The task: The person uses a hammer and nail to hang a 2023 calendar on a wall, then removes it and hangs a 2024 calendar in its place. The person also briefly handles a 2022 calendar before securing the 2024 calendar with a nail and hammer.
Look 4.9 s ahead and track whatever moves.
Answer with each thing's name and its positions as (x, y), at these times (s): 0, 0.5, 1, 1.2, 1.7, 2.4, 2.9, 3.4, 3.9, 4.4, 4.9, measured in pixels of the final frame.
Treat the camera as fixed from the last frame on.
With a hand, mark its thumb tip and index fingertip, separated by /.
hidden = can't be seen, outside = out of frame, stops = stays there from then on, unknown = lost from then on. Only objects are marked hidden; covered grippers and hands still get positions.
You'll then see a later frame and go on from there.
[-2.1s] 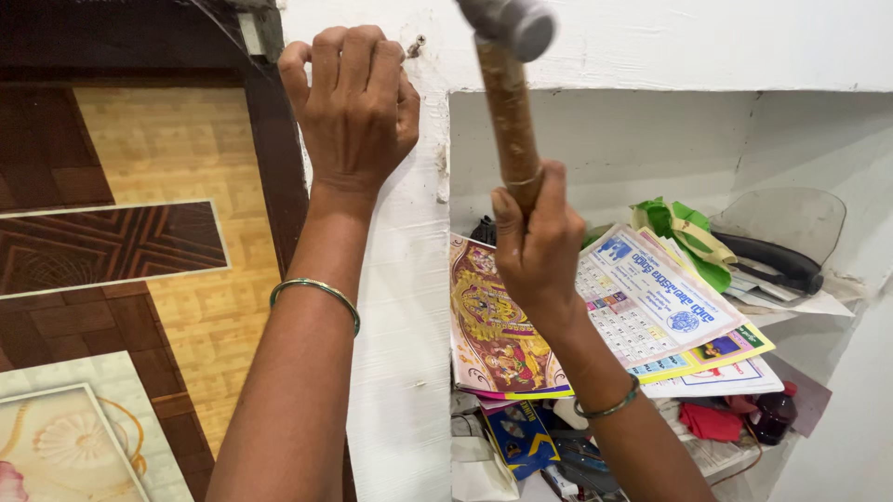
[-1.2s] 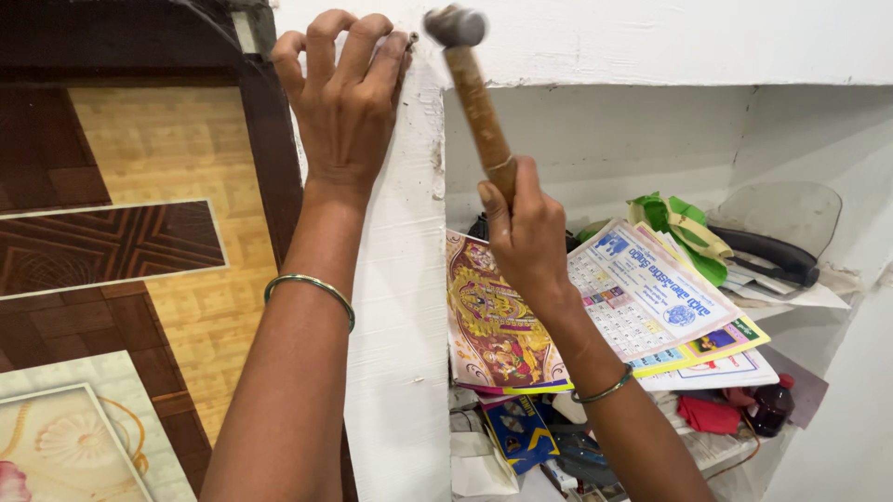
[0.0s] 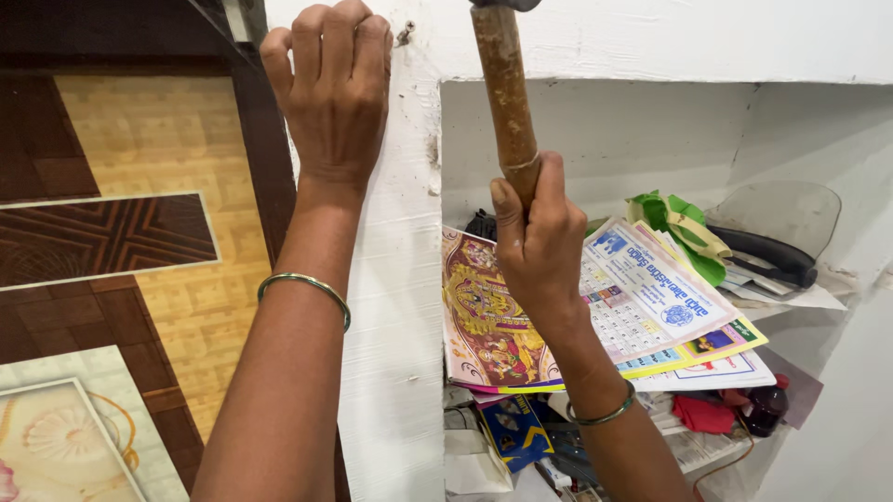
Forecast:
wooden-handled hammer: (507, 84) (481, 93) (468, 86) (468, 95) (457, 98) (496, 98) (468, 119) (460, 101) (460, 94) (455, 100) (466, 96)
right hand: (498, 181)/(519, 180) (479, 184)/(504, 184) (473, 173)/(495, 170) (475, 177)/(496, 179) (463, 182)/(484, 179) (488, 185)/(511, 172) (476, 192)/(495, 178) (467, 186)/(489, 175) (469, 183)/(491, 171) (467, 184)/(491, 166) (472, 181)/(490, 174)

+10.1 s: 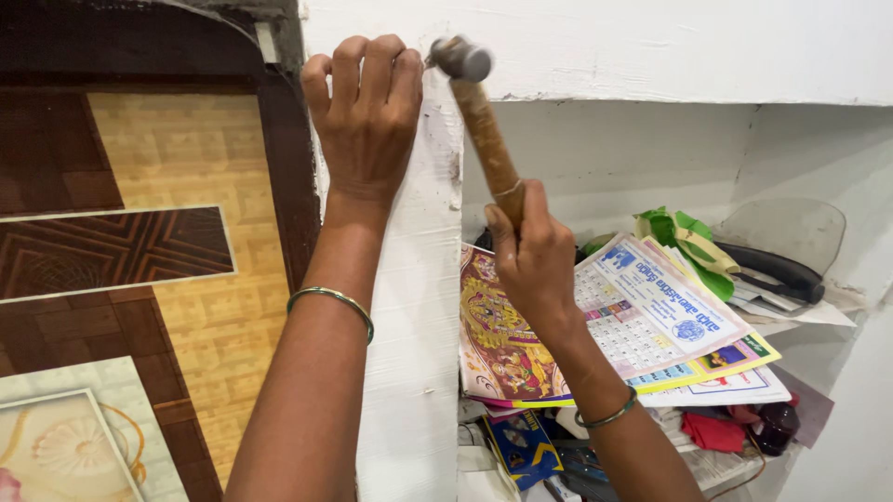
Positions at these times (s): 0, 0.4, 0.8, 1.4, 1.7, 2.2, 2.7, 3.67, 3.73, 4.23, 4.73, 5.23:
wooden-handled hammer: (483, 128) (486, 123) (512, 104) (511, 102) (506, 107) (491, 131) (480, 136) (491, 106) (488, 119) (487, 113) (585, 194) (559, 436)
right hand: (490, 201)/(510, 198) (488, 195)/(510, 189) (503, 187)/(524, 190) (502, 188)/(523, 189) (500, 195)/(522, 198) (496, 204)/(516, 200) (487, 207)/(506, 200) (490, 190)/(510, 191) (490, 195)/(509, 196) (491, 189)/(509, 188) (570, 282)/(574, 277) outside/(580, 477)

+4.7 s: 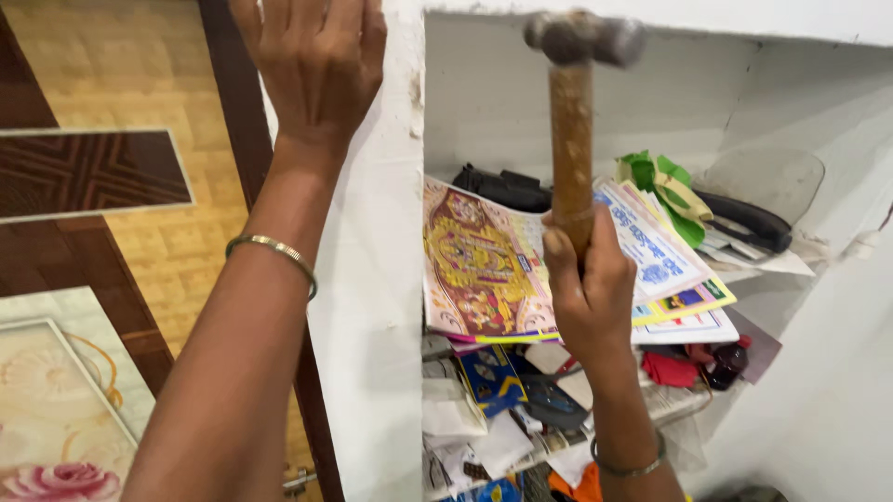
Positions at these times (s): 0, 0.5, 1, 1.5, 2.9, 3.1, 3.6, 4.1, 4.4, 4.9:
wooden-handled hammer: (572, 128) (529, 386) outside (461, 482) (463, 455) stops
pink 2023 deity calendar: (541, 265) (541, 265) (541, 265) (541, 265) (541, 265) (541, 265) (541, 265) (548, 292) (545, 287) (557, 291)
right hand: (550, 232)/(554, 228) (530, 450)/(547, 422) outside outside (469, 370)/(479, 361) (444, 359)/(455, 338) (433, 352)/(445, 334) (435, 344)/(444, 320) (436, 335)/(436, 310) (494, 323)/(486, 305)

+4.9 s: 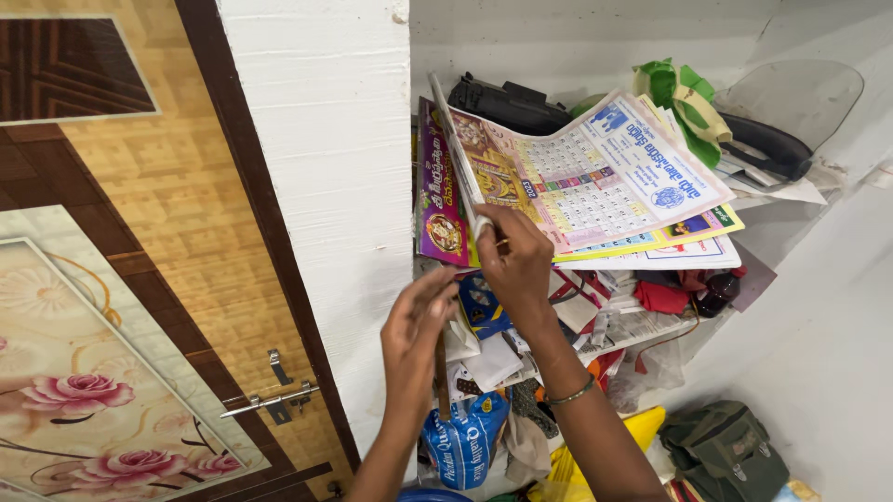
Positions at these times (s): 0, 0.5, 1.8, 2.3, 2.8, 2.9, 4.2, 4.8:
pink 2023 deity calendar: (565, 183) (582, 192) (522, 268) (415, 348) (313, 402) (323, 395) (397, 357) (393, 297)
left hand: (444, 299)/(443, 271) (488, 180)/(466, 170) (403, 165)/(405, 162) (361, 200)/(369, 198) (363, 234)/(370, 230) (362, 240)/(371, 237) (402, 189)/(389, 176) (386, 26)/(365, 11)
right hand: (489, 227)/(482, 206) (507, 291)/(508, 266) (441, 305)/(436, 255) (378, 186)/(382, 162) (368, 235)/(375, 216) (368, 235)/(375, 218) (409, 191)/(428, 179) (411, 21)/(431, 18)

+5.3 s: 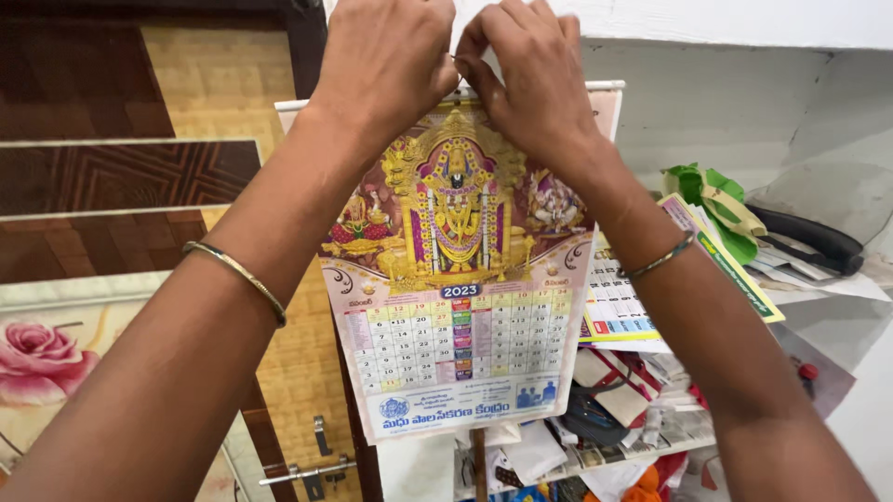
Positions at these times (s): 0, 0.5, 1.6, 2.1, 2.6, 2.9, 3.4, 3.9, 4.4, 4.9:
pink 2023 deity calendar: (458, 272) (431, 219) hidden (432, 233) (435, 233) (419, 236) (375, 235) (359, 235) stops
yellow and purple calendar: (621, 286) (621, 286) (621, 286) (621, 286) (621, 286) (621, 286) (621, 286) (701, 290) (682, 284) (682, 285)
left hand: (445, 57)/(425, 39) outside unknown
right hand: (468, 60)/(475, 51) outside unknown

